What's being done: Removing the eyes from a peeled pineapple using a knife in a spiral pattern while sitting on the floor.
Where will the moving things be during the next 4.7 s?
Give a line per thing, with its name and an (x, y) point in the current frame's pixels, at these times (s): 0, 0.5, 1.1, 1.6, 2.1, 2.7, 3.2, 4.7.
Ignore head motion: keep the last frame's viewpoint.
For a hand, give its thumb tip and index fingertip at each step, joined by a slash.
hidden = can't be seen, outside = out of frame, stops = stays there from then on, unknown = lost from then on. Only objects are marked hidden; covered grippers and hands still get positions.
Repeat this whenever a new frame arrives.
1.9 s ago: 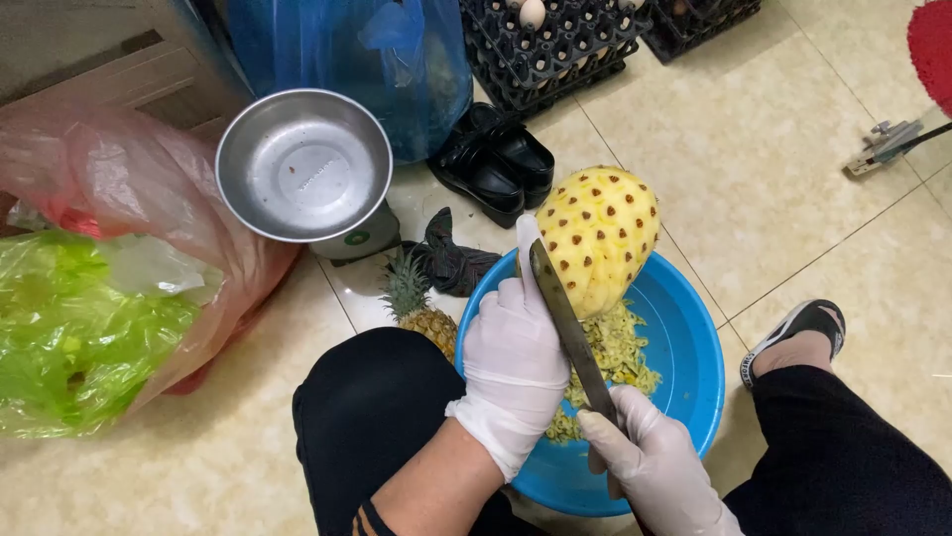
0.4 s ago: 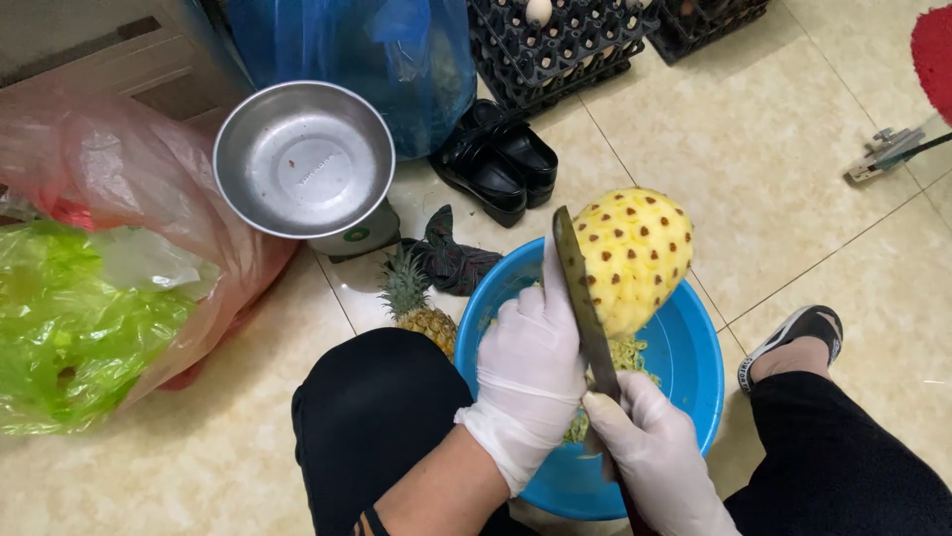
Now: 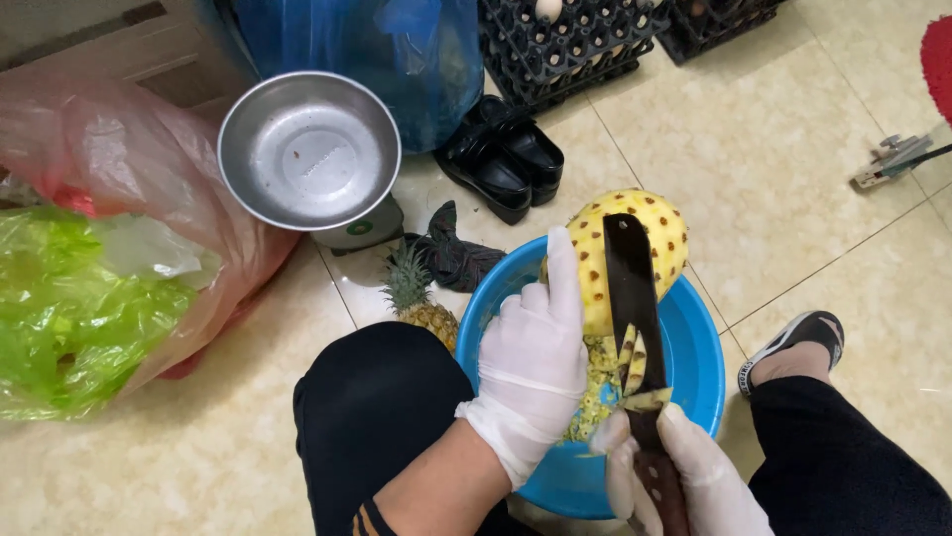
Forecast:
peeled pineapple: (622, 264) (621, 265) (622, 265) (627, 259) (670, 253) (668, 247) (673, 250) (683, 270)
knife with wooden handle: (644, 380) (639, 380) (622, 345) (711, 383) (668, 395) (633, 401) (633, 403) (680, 381)
left hand: (560, 332)/(553, 229) (559, 326)/(552, 229) (602, 374)/(558, 237) (561, 339)/(548, 229) (644, 350)/(628, 259) (610, 325)/(641, 332) (609, 317)/(642, 334) (613, 320)/(649, 372)
right hand: (678, 415)/(634, 414) (670, 412)/(628, 415) (648, 359)/(591, 410) (738, 419)/(665, 430) (670, 459)/(646, 445) (637, 455)/(646, 419) (637, 449)/(644, 427) (716, 422)/(646, 461)

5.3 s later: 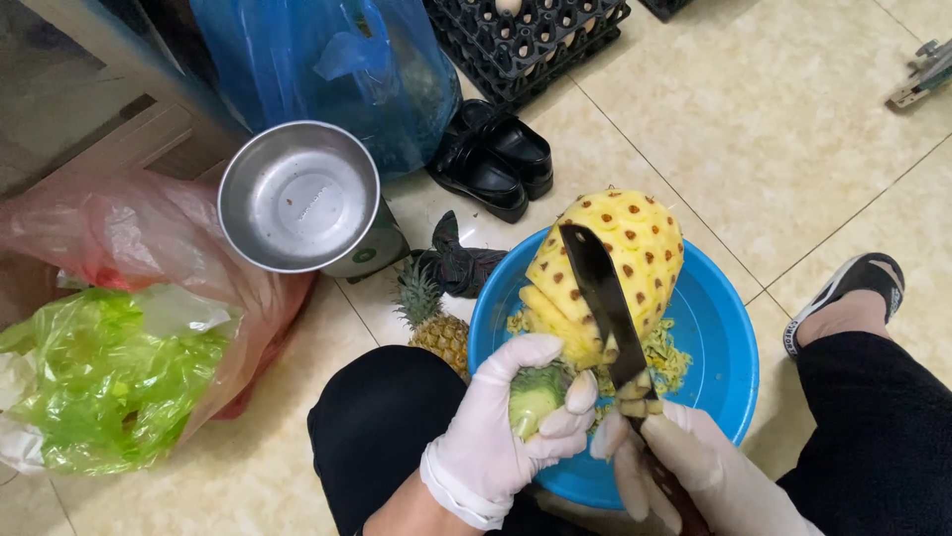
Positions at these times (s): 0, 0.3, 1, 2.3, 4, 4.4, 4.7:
peeled pineapple: (604, 275) (602, 273) (582, 258) (591, 269) (593, 279) (586, 276) (594, 284)
knife with wooden handle: (626, 365) (612, 348) (614, 385) (674, 400) (646, 401) (633, 415) (631, 411)
left hand: (547, 343)/(577, 383) (543, 343)/(576, 391) (548, 354)/(568, 294) (552, 366)/(567, 280) (552, 387)/(537, 275) (552, 387)/(532, 265) (557, 395)/(529, 264)
right hand: (656, 403)/(630, 482) (627, 397)/(619, 470) (618, 442)/(637, 437) (683, 479)/(666, 441) (674, 487)/(654, 465) (643, 481)/(650, 460) (642, 477)/(647, 454)

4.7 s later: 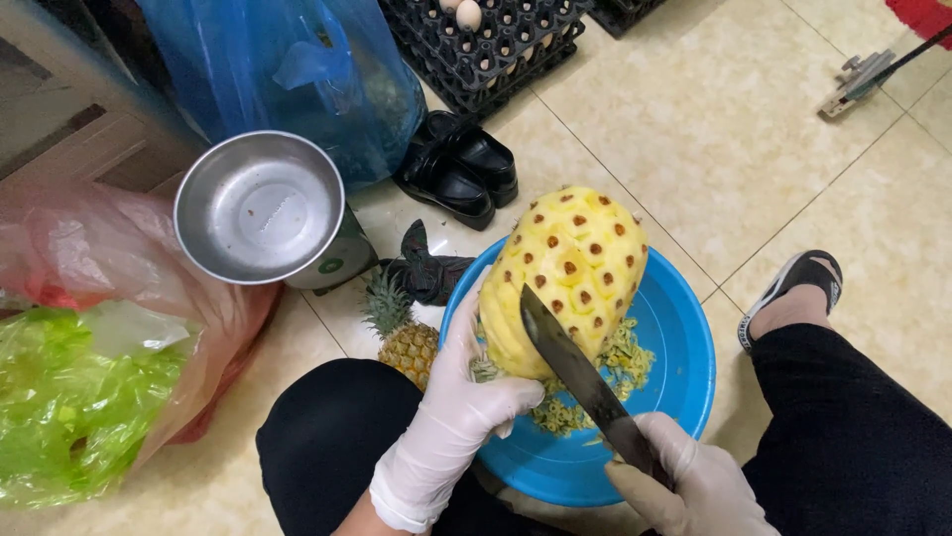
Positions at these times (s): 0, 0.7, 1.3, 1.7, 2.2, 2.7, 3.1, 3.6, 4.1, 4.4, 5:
peeled pineapple: (562, 281) (592, 298) (570, 290) (570, 292) (590, 314) (567, 289) (575, 287) (587, 297) (586, 301) (594, 302) (572, 296)
knife with wooden handle: (604, 408) (595, 387) (664, 399) (641, 397) (628, 367) (622, 397) (612, 418) (605, 391) (600, 368) (599, 369) (633, 378)
left hand: (529, 392)/(499, 264) (542, 409)/(517, 270) (518, 403)/(519, 276) (517, 403)/(519, 274) (529, 419)/(522, 281) (533, 395)/(509, 271) (549, 398)/(505, 269) (554, 401)/(506, 274) (543, 392)/(495, 276) (563, 404)/(511, 279) (542, 404)/(496, 273)
right hand: (616, 473)/(620, 450) (595, 451)/(604, 445) (684, 456)/(661, 435) (665, 438)/(626, 462) (641, 437)/(611, 459) (651, 490)/(629, 467) (618, 484)/(627, 456) (611, 456)/(618, 445) (597, 422)/(592, 422) (596, 445)/(603, 425) (670, 417)/(600, 471)

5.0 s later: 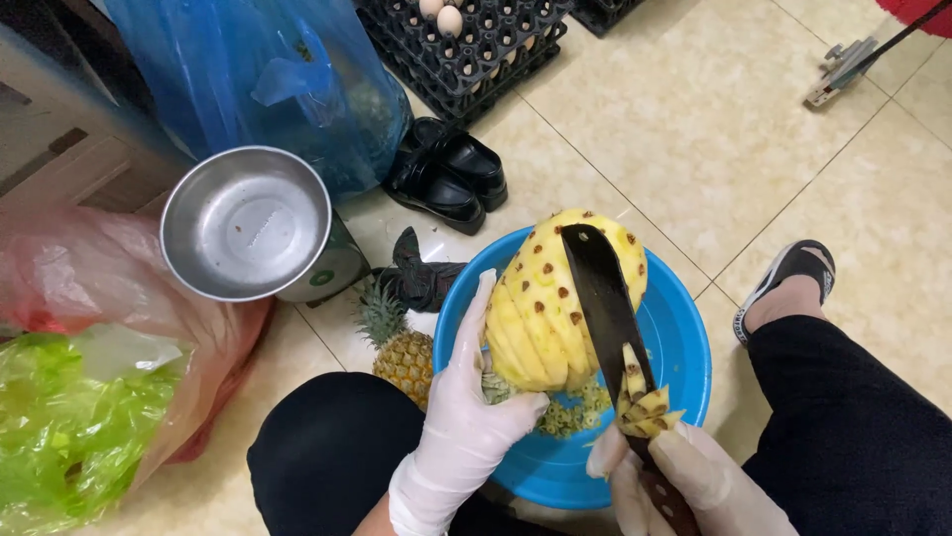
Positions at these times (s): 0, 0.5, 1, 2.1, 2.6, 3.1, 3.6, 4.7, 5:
peeled pineapple: (562, 301) (575, 309) (588, 322) (546, 289) (567, 294) (566, 305) (560, 303) (572, 312) (582, 324)
knife with wooden handle: (628, 380) (628, 365) (626, 341) (599, 416) (595, 393) (588, 388) (619, 387) (615, 375) (611, 346)
left hand: (537, 412)/(485, 281) (540, 415)/(498, 282) (536, 418)/(515, 287) (513, 389)/(457, 281) (518, 393)/(485, 288) (527, 399)/(489, 287) (520, 398)/(481, 284) (515, 411)/(499, 296) (517, 413)/(511, 299)
right hand: (666, 418)/(600, 475) (660, 413)/(608, 446) (642, 380)/(592, 440) (600, 471)/(613, 454) (597, 457)/(599, 448) (594, 452)/(578, 462) (660, 433)/(606, 465) (651, 412)/(592, 470) (635, 383)/(584, 441)

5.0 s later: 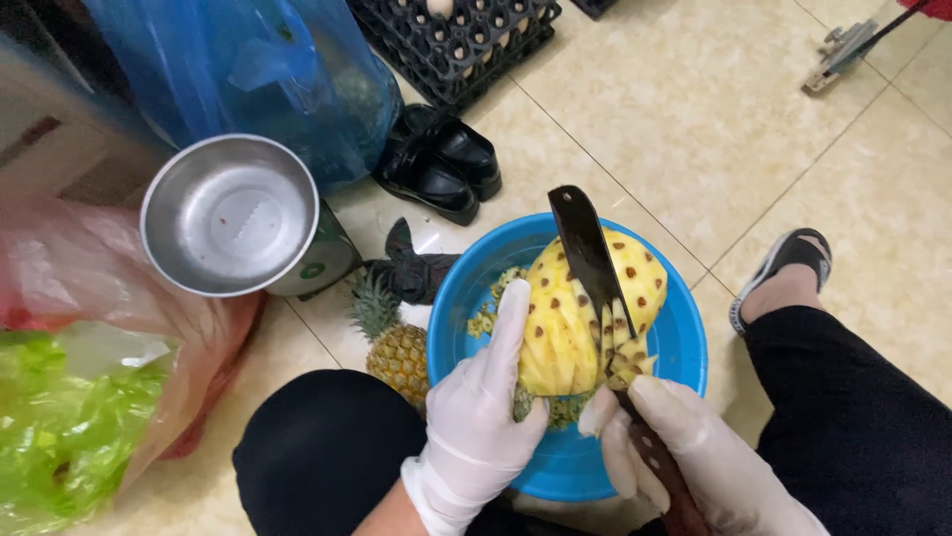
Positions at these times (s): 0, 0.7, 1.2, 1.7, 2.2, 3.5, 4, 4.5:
peeled pineapple: (586, 311) (558, 274) (561, 278) (574, 290) (560, 288) (596, 319) (592, 317) (576, 297)
knife with wooden handle: (616, 333) (614, 399) (612, 391) (607, 367) (649, 353) (649, 337) (639, 325) (656, 373)
left hand: (520, 402)/(514, 286) (543, 389)/(482, 263) (548, 387)/(486, 268) (557, 382)/(491, 278) (547, 393)/(494, 274) (551, 418)/(521, 286) (549, 416)/(518, 287) (550, 407)/(503, 276)
right hand: (640, 371)/(587, 429) (626, 462)/(641, 442) (623, 451)/(641, 451) (611, 431)/(615, 425) (663, 447)/(630, 465) (691, 383)/(620, 437) (665, 373)/(616, 425) (665, 439)/(650, 439)

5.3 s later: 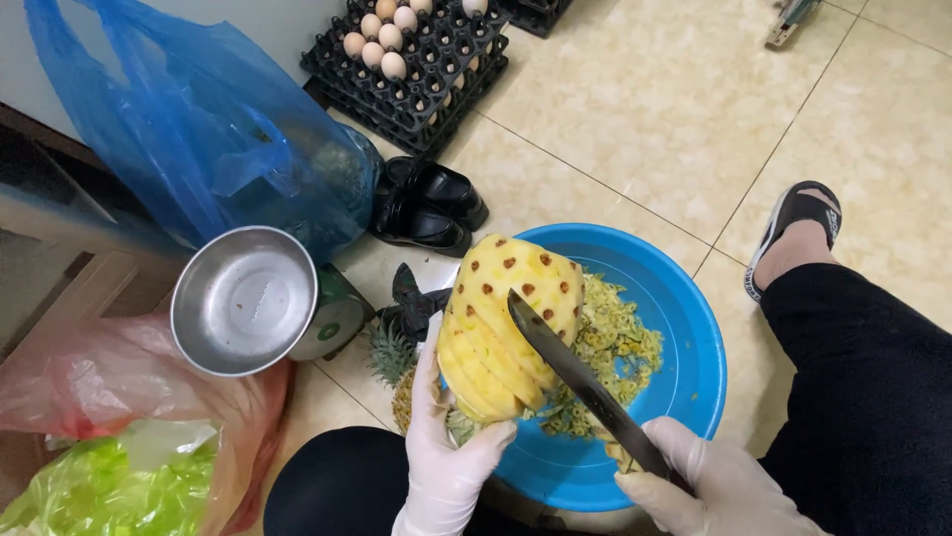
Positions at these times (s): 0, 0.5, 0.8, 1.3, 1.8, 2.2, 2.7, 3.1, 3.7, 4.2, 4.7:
peeled pineapple: (507, 326) (513, 332) (521, 333) (516, 334) (516, 336) (517, 338) (524, 345) (528, 340) (515, 331) (521, 339) (523, 345)
knife with wooden handle: (607, 411) (576, 378) (586, 389) (628, 374) (628, 374) (628, 374) (614, 356) (611, 340) (573, 392) (637, 330) (624, 368)
left hand: (515, 430)/(441, 330) (521, 428)/(441, 337) (529, 432)/(446, 333) (523, 440)/(458, 328) (523, 442)/(457, 327) (525, 443)/(458, 330) (526, 452)/(468, 339) (522, 439)/(453, 331) (520, 429)/(444, 337) (517, 438)/(453, 335) (514, 450)/(460, 335)
right hand: (632, 483)/(641, 479) (593, 447)/(602, 440) (598, 458)/(605, 439) (695, 432)/(648, 441) (698, 437)/(656, 430) (696, 438)/(654, 429) (667, 414)/(626, 455) (644, 380)/(609, 448) (585, 451)/(601, 434) (656, 374)/(632, 412) (649, 416)/(629, 449)

